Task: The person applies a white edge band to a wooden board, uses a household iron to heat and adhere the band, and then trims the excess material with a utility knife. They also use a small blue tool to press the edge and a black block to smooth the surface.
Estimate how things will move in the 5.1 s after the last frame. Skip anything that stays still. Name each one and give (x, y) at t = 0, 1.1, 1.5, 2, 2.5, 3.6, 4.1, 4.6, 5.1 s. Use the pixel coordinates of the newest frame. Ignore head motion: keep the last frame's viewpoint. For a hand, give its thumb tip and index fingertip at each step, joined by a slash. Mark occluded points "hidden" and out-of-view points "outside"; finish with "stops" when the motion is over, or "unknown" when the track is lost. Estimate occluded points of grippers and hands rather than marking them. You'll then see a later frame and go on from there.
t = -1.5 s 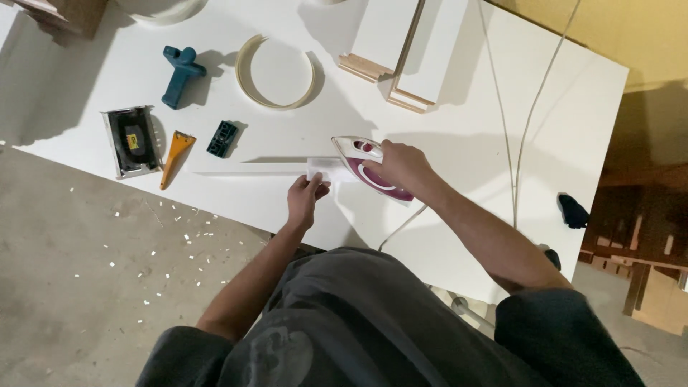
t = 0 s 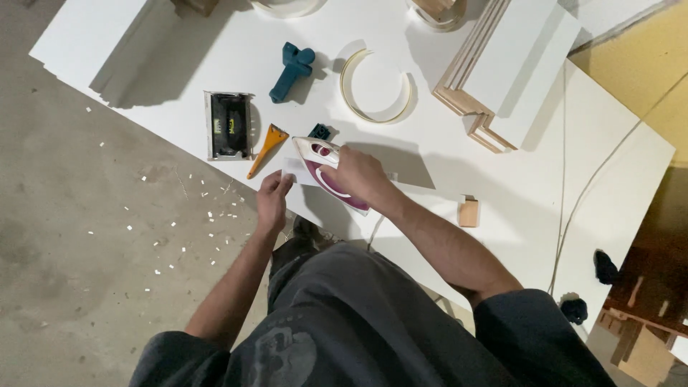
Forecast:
white and purple clothes iron: (329, 172) (363, 186) (557, 212) (618, 266) (552, 232) stops
folded white paper sheet: (301, 172) (304, 173) (450, 157) (553, 190) (510, 190) (501, 188) stops
white edge-banded board: (389, 193) (389, 193) (389, 193) (389, 193) (389, 193) (353, 178) (355, 180) (387, 193) (379, 193)
small wooden block: (469, 213) (469, 213) (469, 213) (469, 213) (469, 213) (468, 197) (412, 186) (306, 167) (331, 180)
left hand: (289, 172)/(290, 179) (283, 169)/(280, 180) (427, 116)/(424, 117) (537, 160)/(529, 158) (496, 168)/(483, 156) (311, 183)/(293, 157) (306, 179)/(296, 167) stops
right hand: (317, 166)/(343, 163) (349, 180)/(374, 174) (533, 220)/(549, 239) (570, 266)/(578, 281) (512, 239)/(524, 247) (461, 209)/(466, 188) (407, 199)/(406, 176) (304, 179)/(303, 155) (331, 189)/(329, 166)

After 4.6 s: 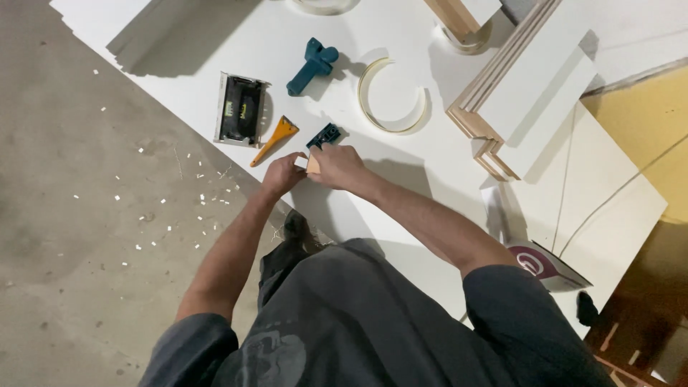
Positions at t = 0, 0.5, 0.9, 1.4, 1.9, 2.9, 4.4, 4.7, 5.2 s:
white edge-banded board: (387, 202) (380, 201) (356, 186) (352, 188) (349, 185) (390, 203) (369, 195) (372, 193) (376, 192)
small wooden block: (315, 163) (338, 180) (421, 206) (483, 250) (447, 217) (314, 166) (465, 233) stops
large teal end cutter: (313, 65) (313, 65) (313, 65) (313, 65) (313, 65) (313, 65) (311, 59) (352, 67) (471, 199)
left hand: (308, 175)/(306, 161) (309, 176)/(304, 162) (308, 176)/(300, 164) (307, 174)/(300, 165) (305, 175)/(298, 164) (305, 177)/(305, 162) (311, 76)/(290, 59) (341, 89)/(334, 77) (456, 211)/(443, 194)
right hand: (312, 175)/(314, 151) (337, 189)/(338, 166) (419, 219)/(421, 197) (480, 249)/(483, 240) (442, 227)/(445, 204) (310, 178)/(316, 155) (428, 223)/(437, 220) (431, 217)/(434, 220) (424, 214)/(429, 213)

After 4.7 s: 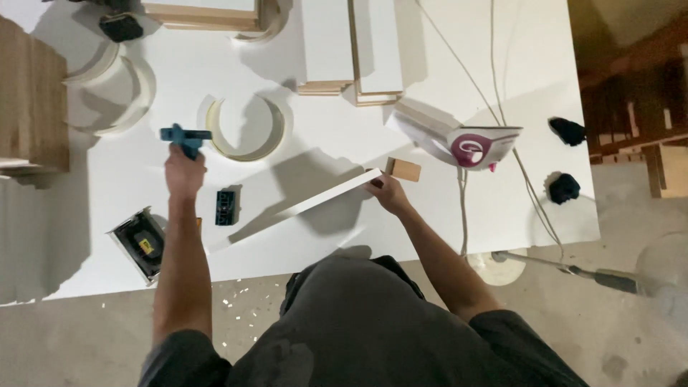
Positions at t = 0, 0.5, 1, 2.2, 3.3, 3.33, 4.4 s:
white edge-banded board: (306, 205) (314, 200) (283, 212) (294, 215) (292, 219) stops
large teal end cutter: (186, 140) (361, 152) (372, 168) (385, 167) outside (211, 376) (206, 256)
left hand: (202, 159)/(189, 155) (362, 170)/(346, 163) (372, 181)/(356, 167) (357, 195)/(346, 152) (232, 364)/(233, 364) (230, 355)/(231, 354) (200, 261)/(209, 255)
right hand: (359, 185)/(368, 183) (357, 185)/(364, 178) (359, 182)/(363, 184) (390, 160)/(386, 164) (251, 373)/(239, 339) (248, 377)/(232, 339) (236, 258)/(226, 232)

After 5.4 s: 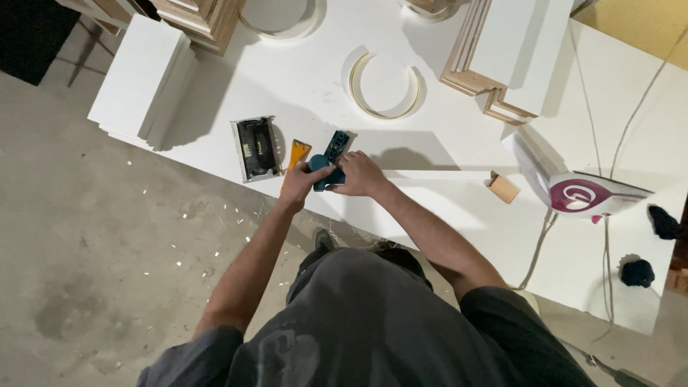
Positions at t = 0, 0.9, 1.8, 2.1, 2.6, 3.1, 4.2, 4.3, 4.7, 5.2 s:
white edge-banded board: (406, 178) (408, 177) (396, 212) (400, 242) (401, 238) (420, 248) (399, 239) (399, 241) (410, 242) (410, 240)
large teal end cutter: (326, 172) (260, 176) (316, 70) stops
small teal edge trimmer: (338, 144) (338, 144) (338, 144) (338, 144) (368, 187) (382, 251) (320, 238) (323, 239) (341, 245) (436, 272)
left hand: (334, 171)/(320, 172) (266, 183)/(225, 170) (320, 100)/(314, 53) (338, 149)/(340, 128) (367, 185)/(388, 175) (391, 254)/(417, 241) (414, 250)/(438, 237) (414, 250)/(438, 237) (419, 249)/(440, 237) (417, 245)/(437, 242)
right hand: (332, 186)/(345, 175) (407, 176)/(399, 192) (401, 216)/(399, 224) (407, 245)/(403, 256) (406, 243)/(403, 252) (378, 251)/(407, 254) (325, 241)/(333, 244) (327, 240)/(336, 245) (345, 244)/(350, 248) (437, 266)/(439, 269)

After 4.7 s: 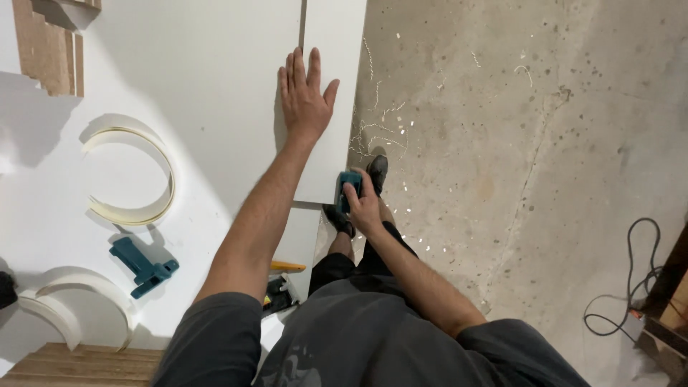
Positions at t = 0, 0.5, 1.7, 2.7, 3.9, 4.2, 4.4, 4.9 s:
small teal edge trimmer: (348, 192) (365, 53) (405, 167) (261, 213) stops
black hand sanding block: (278, 295) (278, 295) (278, 295) hidden (351, 143) (353, 123) (350, 146) (357, 62)
left hand: (337, 81)/(314, 52) (332, 85)/(322, 55) (330, 82)/(319, 55) (311, 138)/(321, 110) (313, 80)/(307, 55) stops
right hand: (347, 186)/(352, 173) (357, 51)/(360, 45) (396, 166)/(397, 150) (245, 325)/(243, 305) (371, 120)/(362, 137) (372, 99)/(367, 116) (364, 122)/(364, 127) (368, 43)/(363, 61)

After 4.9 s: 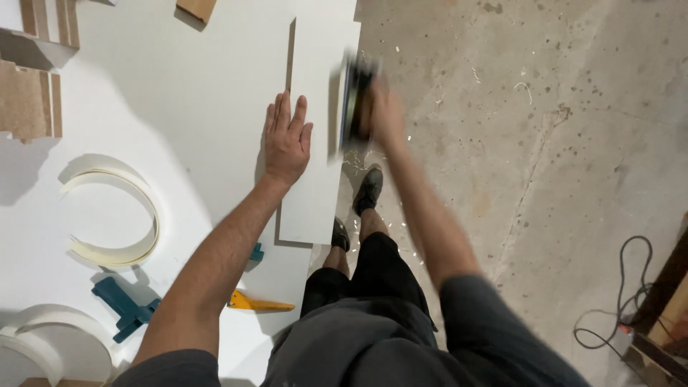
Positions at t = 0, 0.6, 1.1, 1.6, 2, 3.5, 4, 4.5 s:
black hand sanding block: (357, 104) (361, 95) (351, 195) (338, 229) (341, 176) (293, 279) stops
orange scraper: (255, 303) (255, 303) (255, 303) (255, 303) (255, 303) hidden (296, 295) (329, 268)
right hand: (369, 91)/(363, 105) (378, 76)/(369, 93) (364, 173)/(368, 166) (345, 215)/(347, 221) (350, 170)/(350, 184) (237, 332)/(224, 310) (291, 314)/(294, 298) (328, 270)/(324, 276)

